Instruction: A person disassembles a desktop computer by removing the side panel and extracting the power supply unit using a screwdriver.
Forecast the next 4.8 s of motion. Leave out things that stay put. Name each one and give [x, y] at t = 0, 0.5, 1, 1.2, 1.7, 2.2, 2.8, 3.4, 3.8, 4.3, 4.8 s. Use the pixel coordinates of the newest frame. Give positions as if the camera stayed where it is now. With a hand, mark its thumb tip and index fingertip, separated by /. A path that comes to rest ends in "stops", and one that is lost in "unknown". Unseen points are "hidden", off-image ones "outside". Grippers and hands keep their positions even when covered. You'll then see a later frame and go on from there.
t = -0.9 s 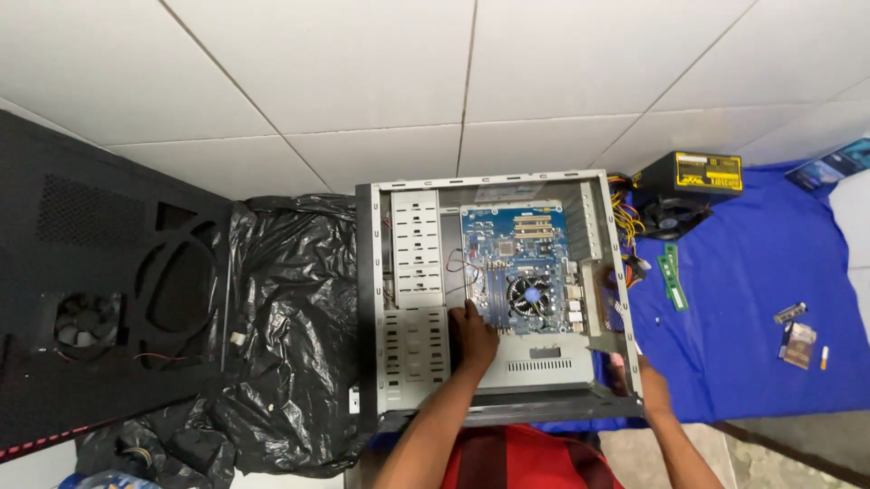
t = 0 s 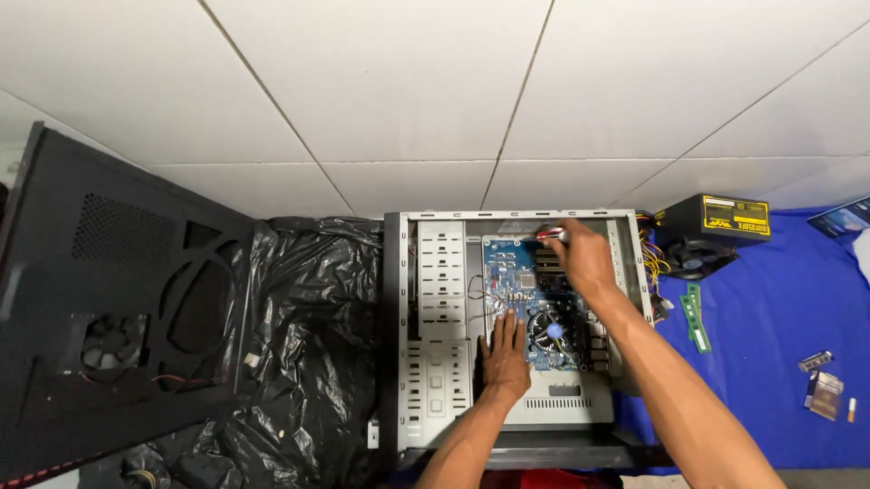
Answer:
screwdriver with red, black and silver handle: [551, 234] [543, 232] [536, 232] [531, 230] [532, 231] [534, 231] [531, 229] [541, 231] [531, 230] [608, 288] [615, 372]
left hand: [527, 364]/[520, 323] [528, 363]/[519, 320] [530, 357]/[521, 320] [524, 288]/[527, 277] [526, 236]/[529, 227] [525, 241]/[530, 226] [523, 243]/[532, 230] [491, 271]/[488, 264] [495, 273]/[484, 259] [528, 319]/[527, 306] [540, 394]/[535, 371]
right hand: [545, 247]/[556, 232] [537, 246]/[550, 235] [533, 251]/[542, 238] [526, 249]/[540, 231] [530, 243]/[541, 233] [525, 236]/[542, 227] [524, 239]/[539, 228] [537, 244]/[547, 231] [522, 238]/[536, 230] [608, 301]/[620, 285] [628, 389]/[635, 373]

